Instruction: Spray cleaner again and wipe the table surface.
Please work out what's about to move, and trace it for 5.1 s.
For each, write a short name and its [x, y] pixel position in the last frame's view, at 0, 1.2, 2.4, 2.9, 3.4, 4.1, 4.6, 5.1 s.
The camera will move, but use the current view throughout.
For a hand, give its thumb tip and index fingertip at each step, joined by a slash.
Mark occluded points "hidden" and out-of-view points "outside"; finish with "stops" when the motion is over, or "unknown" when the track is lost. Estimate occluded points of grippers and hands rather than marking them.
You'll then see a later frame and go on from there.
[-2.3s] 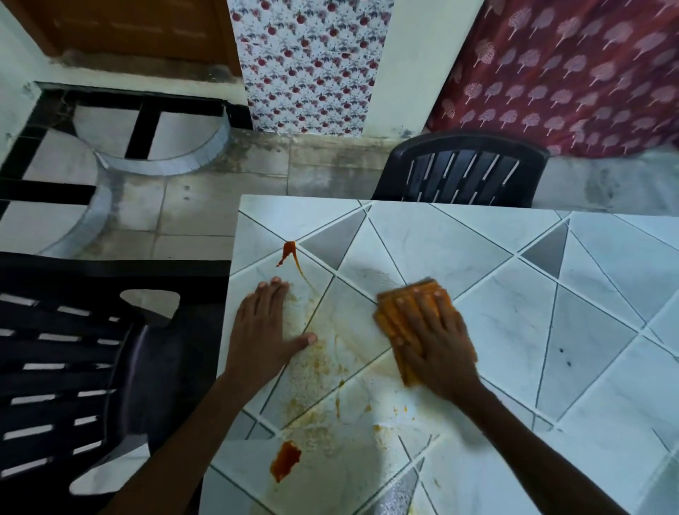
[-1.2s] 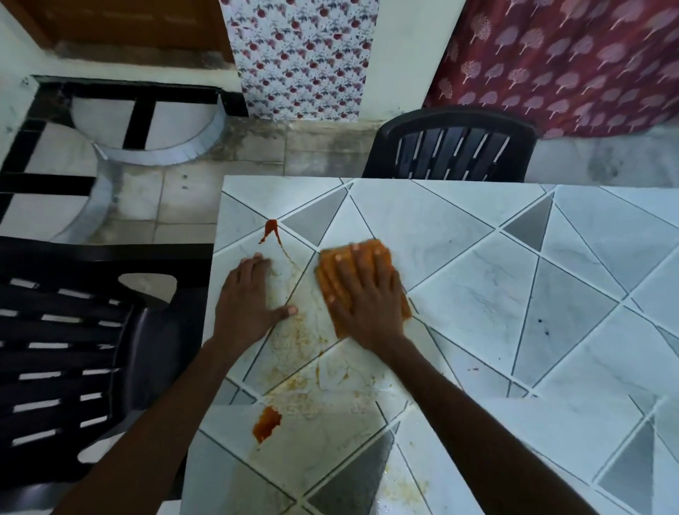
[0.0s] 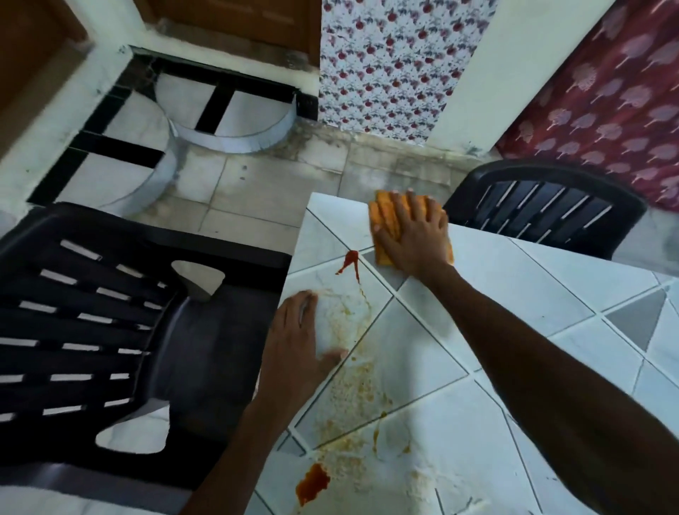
orange cleaning cloth: [406, 226] [423, 320] [335, 362] [311, 332] [303, 331] [326, 369] [385, 376] outside
left hand: [353, 341]/[314, 296] [329, 385]/[302, 332] [308, 431]/[279, 369] [276, 416]/[262, 374] [244, 407]/[264, 409] [224, 410]/[252, 412] [275, 449]/[254, 395] [318, 470]/[326, 412]
right hand: [378, 227]/[396, 198] [408, 334]/[413, 290] [318, 391]/[324, 335] [276, 352]/[294, 299] [264, 346]/[292, 293] [288, 382]/[311, 331] [350, 378]/[376, 337] outside/[381, 470]

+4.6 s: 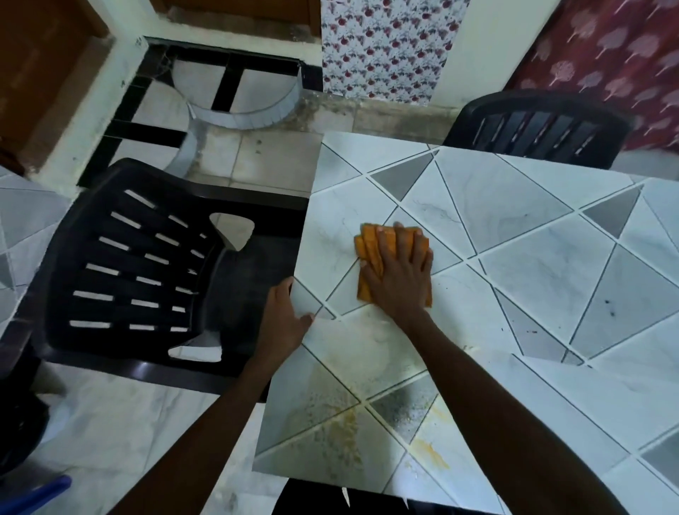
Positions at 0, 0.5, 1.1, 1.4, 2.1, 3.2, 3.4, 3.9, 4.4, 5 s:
orange cleaning cloth: [393, 261] [409, 354] [460, 372] [533, 406] [515, 364] [455, 390] [445, 384] [396, 303] [399, 304] [513, 333]
left hand: [312, 315]/[293, 281] [345, 327]/[348, 287] [379, 325]/[380, 285] [412, 333]/[409, 287] [411, 331]/[409, 285] [378, 331]/[376, 290] [374, 328]/[377, 286] [343, 313]/[351, 283] [332, 317]/[348, 282] [416, 342]/[410, 307]
right hand: [365, 263]/[384, 233] [383, 362]/[393, 325] [434, 378]/[450, 341] [519, 406]/[539, 383] [494, 365]/[516, 334] [444, 397]/[434, 363] [426, 388]/[426, 355] [374, 309]/[382, 279] [372, 310]/[383, 280] [522, 328]/[520, 308]

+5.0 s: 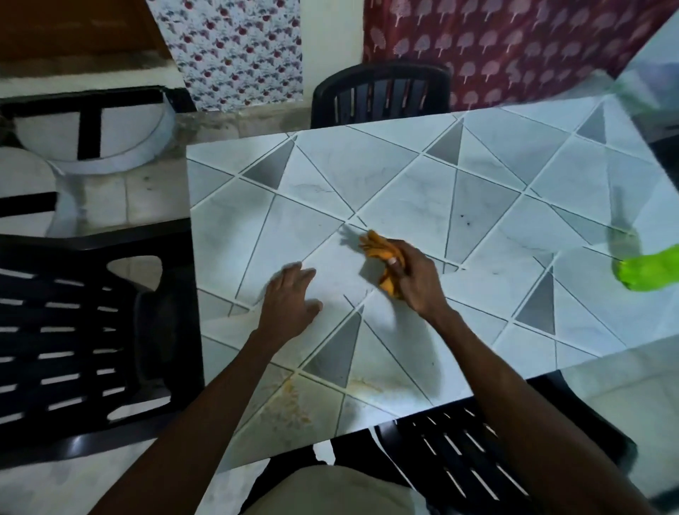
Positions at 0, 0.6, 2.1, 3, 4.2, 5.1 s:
orange cleaning cloth: [383, 262] [350, 277] [343, 369] [329, 334] [285, 241] [273, 314]
left hand: [319, 301]/[309, 276] [274, 308]/[277, 287] [280, 329]/[266, 293] [266, 334]/[265, 310] [215, 340]/[210, 325] [201, 367]/[208, 345]
right hand: [386, 255]/[383, 241] [331, 290]/[328, 265] [343, 371]/[342, 349] [314, 347]/[310, 322] [272, 247]/[281, 225] [260, 322]/[260, 297]

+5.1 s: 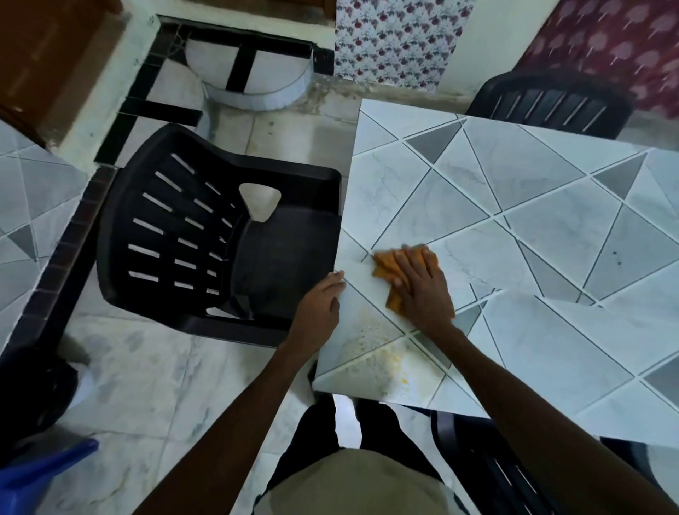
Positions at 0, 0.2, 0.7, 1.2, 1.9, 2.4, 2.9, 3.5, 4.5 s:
orange cleaning cloth: [407, 276] [389, 278] [384, 278] [379, 362] [379, 378] [450, 369] [424, 371] [525, 399] [449, 420]
left hand: [331, 296]/[341, 280] [333, 301]/[340, 296] [311, 307]/[318, 292] [319, 323]/[326, 312] [324, 336]/[331, 318] [368, 351]/[363, 311] [357, 344]/[363, 309] [379, 352]/[380, 316] [336, 347]/[365, 320]
right hand: [396, 278]/[397, 257] [372, 282]/[373, 258] [367, 276]/[371, 254] [374, 382]/[355, 352] [371, 403]/[349, 372] [468, 363]/[450, 345] [415, 388]/[400, 364] [514, 390]/[506, 367] [440, 451]/[420, 421]

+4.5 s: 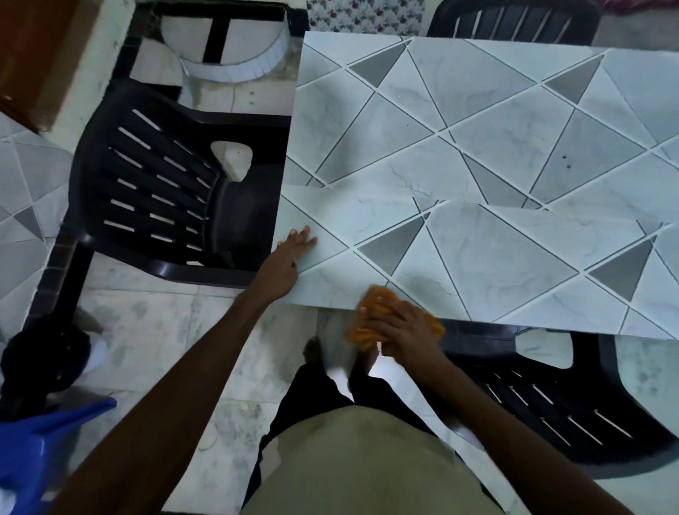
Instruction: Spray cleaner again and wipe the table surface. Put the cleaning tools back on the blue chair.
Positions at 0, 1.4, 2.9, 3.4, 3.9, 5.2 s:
orange cleaning cloth: [390, 321] [403, 329] outside outside outside outside
left hand: [284, 265]/[310, 239] [338, 276]/[347, 263] outside outside outside outside
right hand: [383, 349]/[363, 323] [417, 308]/[408, 297] outside outside outside outside

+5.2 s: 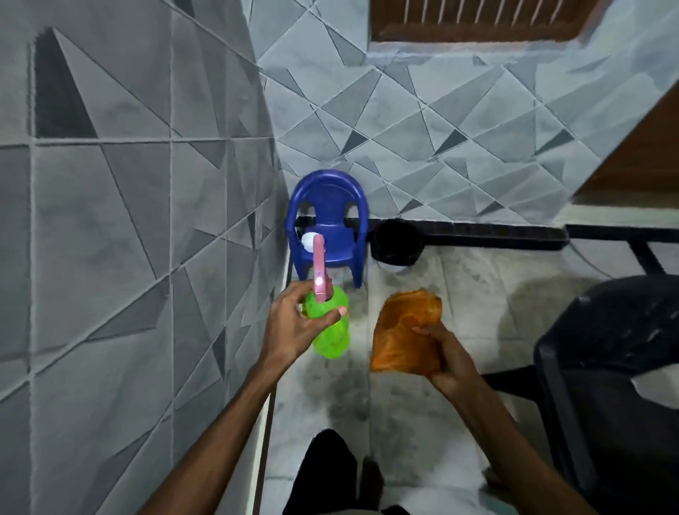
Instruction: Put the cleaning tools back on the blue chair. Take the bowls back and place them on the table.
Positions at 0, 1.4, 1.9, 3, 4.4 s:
orange cleaning cloth: [406, 332] [335, 207] [337, 217] [335, 209] [361, 170]
green spray bottle with pink nozzle: [327, 313] [318, 207] [319, 215] [323, 219] [323, 219]
white bowl: [310, 242] [310, 242] [310, 242] [313, 240] [403, 266]
left hand: [342, 310]/[329, 285] [324, 197]/[318, 195] [324, 206]/[318, 202] [307, 227]/[304, 220] [397, 232]/[408, 231]
right hand: [412, 332]/[410, 319] [339, 223]/[342, 221] [345, 228]/[349, 231] [335, 231]/[336, 233] [413, 264]/[420, 267]

